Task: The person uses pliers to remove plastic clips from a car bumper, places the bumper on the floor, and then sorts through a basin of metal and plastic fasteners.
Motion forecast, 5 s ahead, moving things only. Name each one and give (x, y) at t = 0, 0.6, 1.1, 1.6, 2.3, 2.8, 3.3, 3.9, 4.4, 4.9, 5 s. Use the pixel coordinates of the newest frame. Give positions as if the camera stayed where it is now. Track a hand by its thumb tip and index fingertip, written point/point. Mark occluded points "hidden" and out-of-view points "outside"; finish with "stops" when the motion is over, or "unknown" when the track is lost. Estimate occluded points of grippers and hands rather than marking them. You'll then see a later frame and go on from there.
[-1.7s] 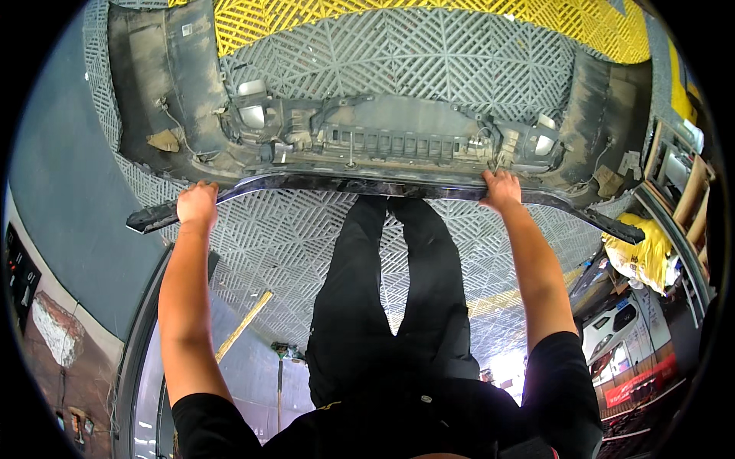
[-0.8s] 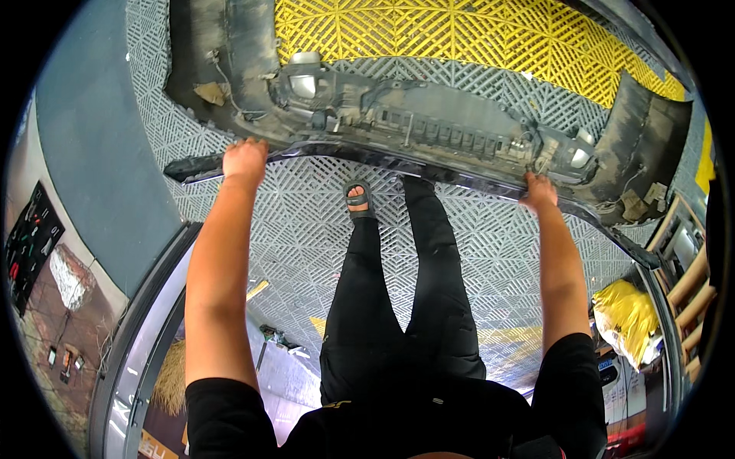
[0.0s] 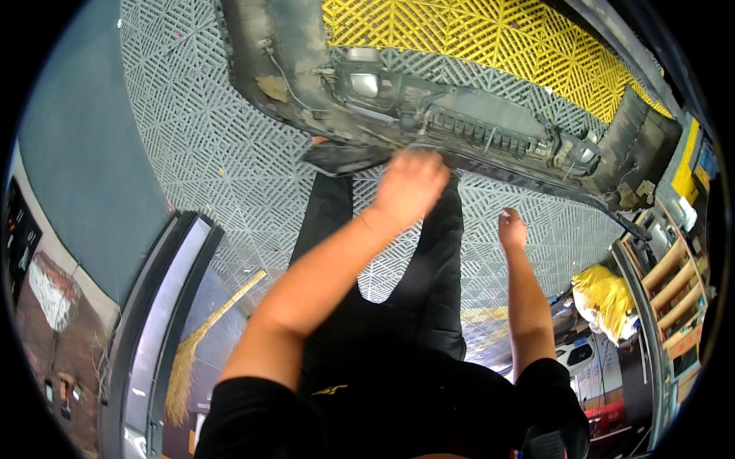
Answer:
black car bumper: (473, 138) (377, 102) (411, 107) (412, 111) (389, 108) (388, 107) (412, 108) (498, 136) stops
left hand: (433, 184)/(439, 168) (223, 53)/(223, 59) (242, 99)/(236, 83) (244, 108)/(239, 91) (244, 117)/(235, 92) (248, 102)/(238, 79) (256, 54)/(243, 43) (257, 198)/(255, 194) (306, 178)/(303, 171) (392, 252)/(390, 236) (401, 251)/(400, 234)
right hand: (502, 217)/(505, 208) (304, 167)/(308, 155) (304, 229)/(303, 217) (308, 238)/(306, 229) (322, 197)/(327, 187) (318, 199)/(326, 196) (365, 151)/(356, 149) (395, 276)/(406, 281) (392, 277)/(406, 264) (449, 290)/(451, 282) (457, 302)/(457, 295)

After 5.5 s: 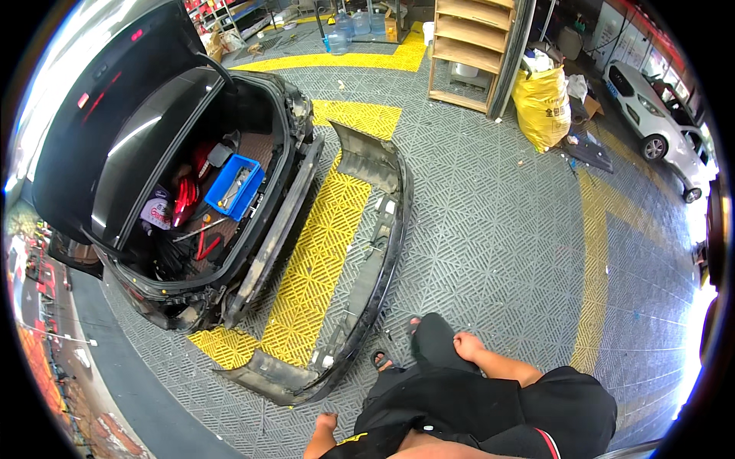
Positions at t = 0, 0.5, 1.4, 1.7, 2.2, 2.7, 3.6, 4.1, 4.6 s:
left hand: (338, 411)/(334, 413) (387, 353)/(379, 352) (405, 145)/(400, 150) (389, 108)/(386, 112) (348, 118)/(346, 123) (312, 61)/(310, 66) (291, 57)/(290, 60) (273, 26)/(272, 28) (283, 38)/(282, 40)
right hand: (455, 341)/(457, 339) (512, 283)/(512, 285) (515, 176)/(517, 181) (487, 140)/(490, 147) (411, 53)/(412, 55) (385, 56)/(388, 58) outside outside outside

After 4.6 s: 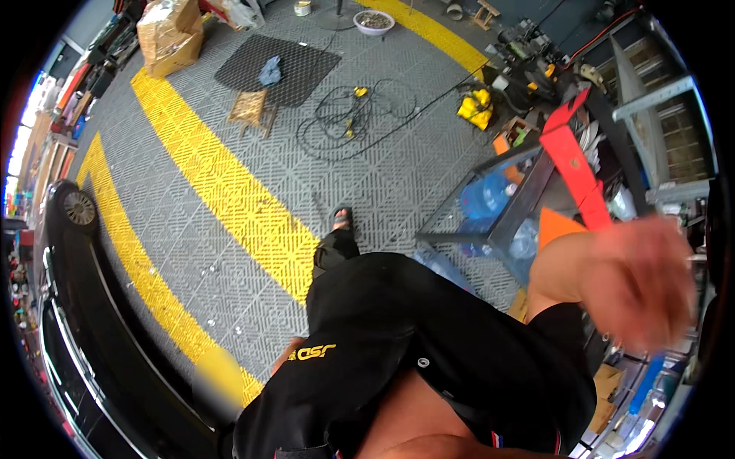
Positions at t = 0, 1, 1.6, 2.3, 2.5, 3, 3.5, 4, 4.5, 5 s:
left hand: (307, 329)/(303, 333) (372, 136)/(371, 144) outside (393, 15)/(389, 20) (382, 22)/(379, 24) (392, 34)/(392, 30) stops
right hand: (620, 265)/(652, 228) (488, 75)/(487, 75) (475, 38)/(475, 42) (428, 10)/(428, 11) (407, 16)/(406, 16) (397, 18)/(395, 18) (385, 26)/(383, 25) (386, 25)/(386, 25) (381, 29)/(379, 28) (380, 29)/(378, 29)

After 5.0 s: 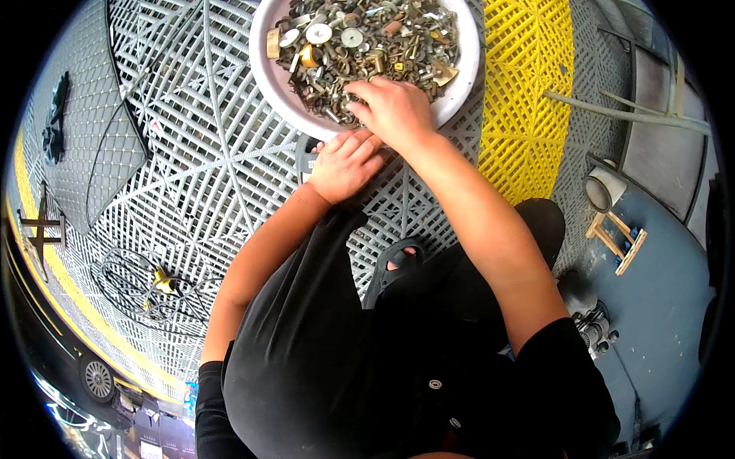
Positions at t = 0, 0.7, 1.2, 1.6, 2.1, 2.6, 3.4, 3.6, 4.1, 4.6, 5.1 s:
right hand: (353, 104)/(353, 91) (373, 106)/(378, 98) (367, 107)/(379, 104) (372, 105)/(376, 96) (381, 102)/(385, 71) (377, 110)/(377, 104) (377, 99)/(374, 91) (379, 101)/(377, 93) (391, 117)/(391, 108) (334, 82)/(335, 77) (365, 99)/(364, 88)

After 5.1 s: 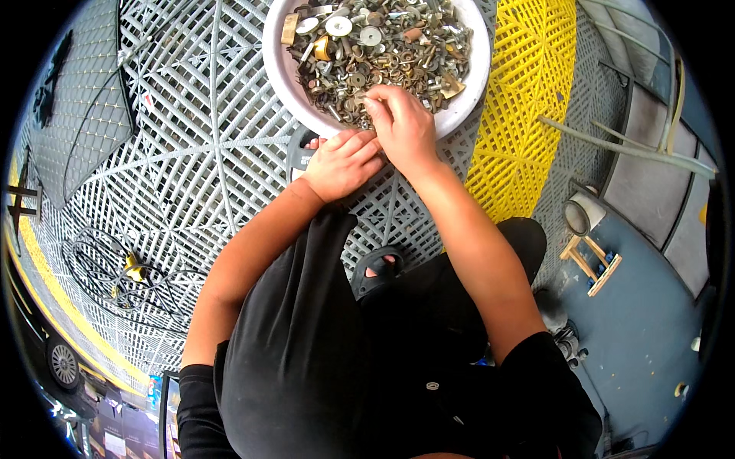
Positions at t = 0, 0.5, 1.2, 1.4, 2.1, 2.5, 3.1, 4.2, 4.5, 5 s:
small metal screw: (363, 98) (388, 141) hidden hidden hidden (373, 168) (379, 174) (378, 169) stops
left hand: (368, 169)/(378, 157) (376, 160)/(385, 139) (368, 164)/(381, 150) (368, 162)/(381, 152) (368, 184)/(372, 176) (373, 174)/(375, 169) (375, 176)/(377, 175) (375, 171)/(378, 171) stops
right hand: (372, 101)/(373, 90) (390, 153)/(394, 141) (377, 116)/(372, 107) (377, 121)/(367, 113) (379, 125)/(373, 124) (398, 158)/(398, 152) (381, 179)/(385, 174) (380, 113)/(388, 105) (429, 86)/(435, 84) (404, 113)/(409, 103)

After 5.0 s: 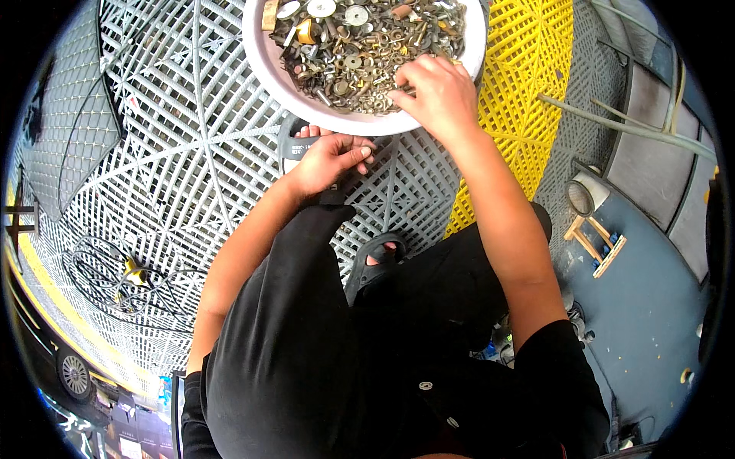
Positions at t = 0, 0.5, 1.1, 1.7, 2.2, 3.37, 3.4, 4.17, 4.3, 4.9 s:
right hand: (398, 94)/(403, 83) (403, 93)/(404, 87) (390, 106)/(392, 101) (358, 11)/outside (317, 36)/outside (394, 109)/(391, 87) (392, 103)/(392, 79) (389, 62)/(373, 36) (394, 79)/(377, 58) (454, 62)/(455, 40)

